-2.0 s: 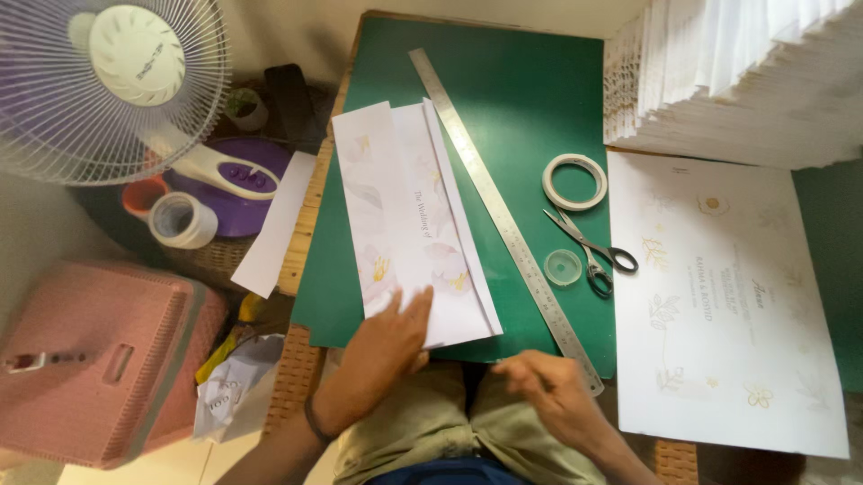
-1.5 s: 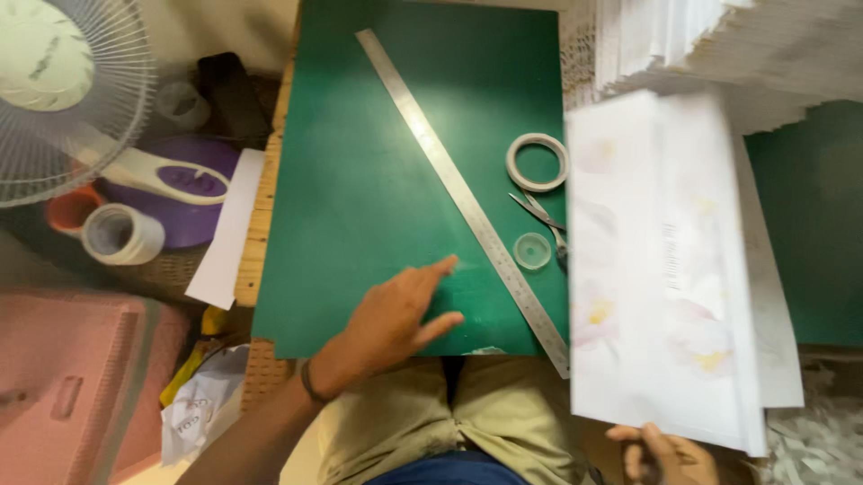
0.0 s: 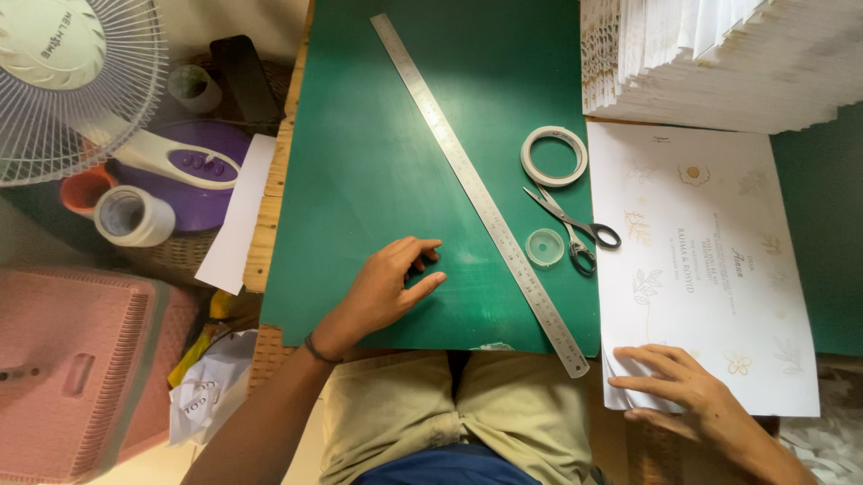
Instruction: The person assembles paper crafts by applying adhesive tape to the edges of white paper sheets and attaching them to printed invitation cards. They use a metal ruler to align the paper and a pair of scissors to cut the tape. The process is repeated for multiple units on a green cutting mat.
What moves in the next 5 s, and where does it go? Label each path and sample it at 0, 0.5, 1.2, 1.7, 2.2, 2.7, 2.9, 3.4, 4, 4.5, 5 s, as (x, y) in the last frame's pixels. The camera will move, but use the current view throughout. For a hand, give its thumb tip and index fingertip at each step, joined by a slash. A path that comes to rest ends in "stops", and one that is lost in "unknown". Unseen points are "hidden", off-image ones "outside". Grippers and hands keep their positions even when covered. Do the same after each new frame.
white printed invitation sheets: (699, 264) (700, 265) (700, 266) (700, 265) (694, 265) (707, 271) (720, 274) (634, 302) (327, 321) (303, 316) (314, 317)
roll of thin white tape: (554, 156) (554, 156) (554, 156) (554, 156) (554, 156) (554, 156) (554, 156) (554, 156) (539, 157) (530, 213) (441, 232)
right hand: (630, 416)/(606, 381) (629, 416)/(603, 381) (624, 418)/(601, 383) (630, 419)/(608, 381) (647, 404)/(650, 373) (666, 420)/(687, 357) (721, 409)/(714, 360) (427, 409)/(402, 403) (533, 186)/(541, 172) (535, 246)/(538, 236) (462, 277)/(460, 262)

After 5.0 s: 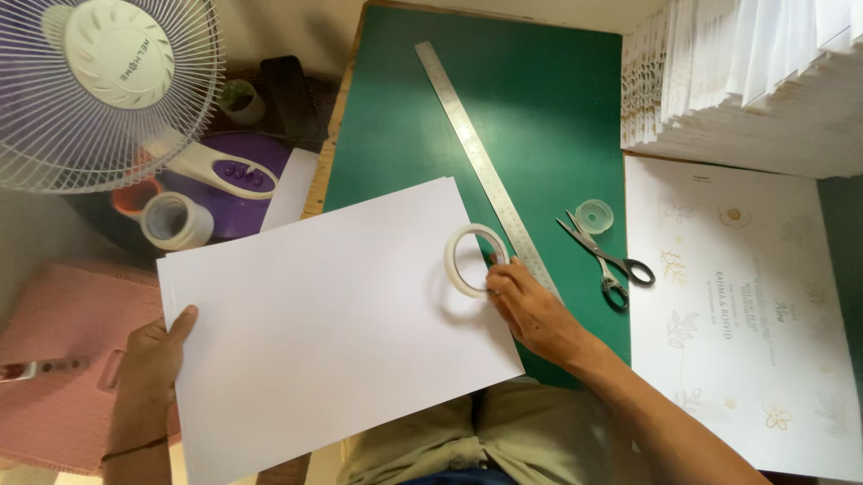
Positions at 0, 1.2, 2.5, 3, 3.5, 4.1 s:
white printed invitation sheets: (334, 323) (342, 297) stops
roll of thin white tape: (476, 260) (528, 362) (539, 412) (547, 409) (549, 404) (545, 399)
left hand: (193, 312)/(202, 323) (498, 332)/(503, 324) (459, 160)/(457, 162) (458, 163)/(456, 164) (461, 157)/(446, 145) (463, 164)/(455, 152)
right hand: (490, 302)/(490, 287) (519, 403)/(511, 393) (538, 403)/(533, 383) (543, 393)/(536, 384) (540, 397)/(533, 382) (533, 392)/(530, 373)

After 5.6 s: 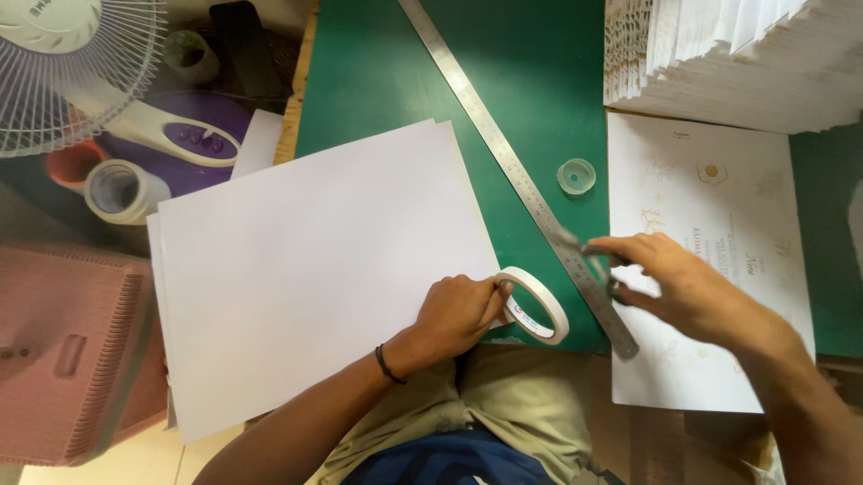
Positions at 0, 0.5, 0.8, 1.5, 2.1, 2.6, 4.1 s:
roll of thin white tape: (531, 306) (538, 308) (522, 323) (547, 321) (504, 321) (520, 370) (522, 366)
black-handled scissors: (593, 263) (553, 316) (594, 245) (576, 218) stops
left hand: (510, 284)/(495, 303) (515, 288)/(496, 302) (506, 299)/(502, 290) (472, 292)/(475, 224) (492, 258)/(490, 263) (419, 118)/(415, 118) (429, 133)/(423, 103)
right hand: (614, 294)/(590, 246) (617, 331)/(578, 299) (612, 273)/(607, 225) (541, 360)/(530, 349) (514, 370)/(510, 352) (530, 366)/(522, 341) (524, 356)/(516, 339)

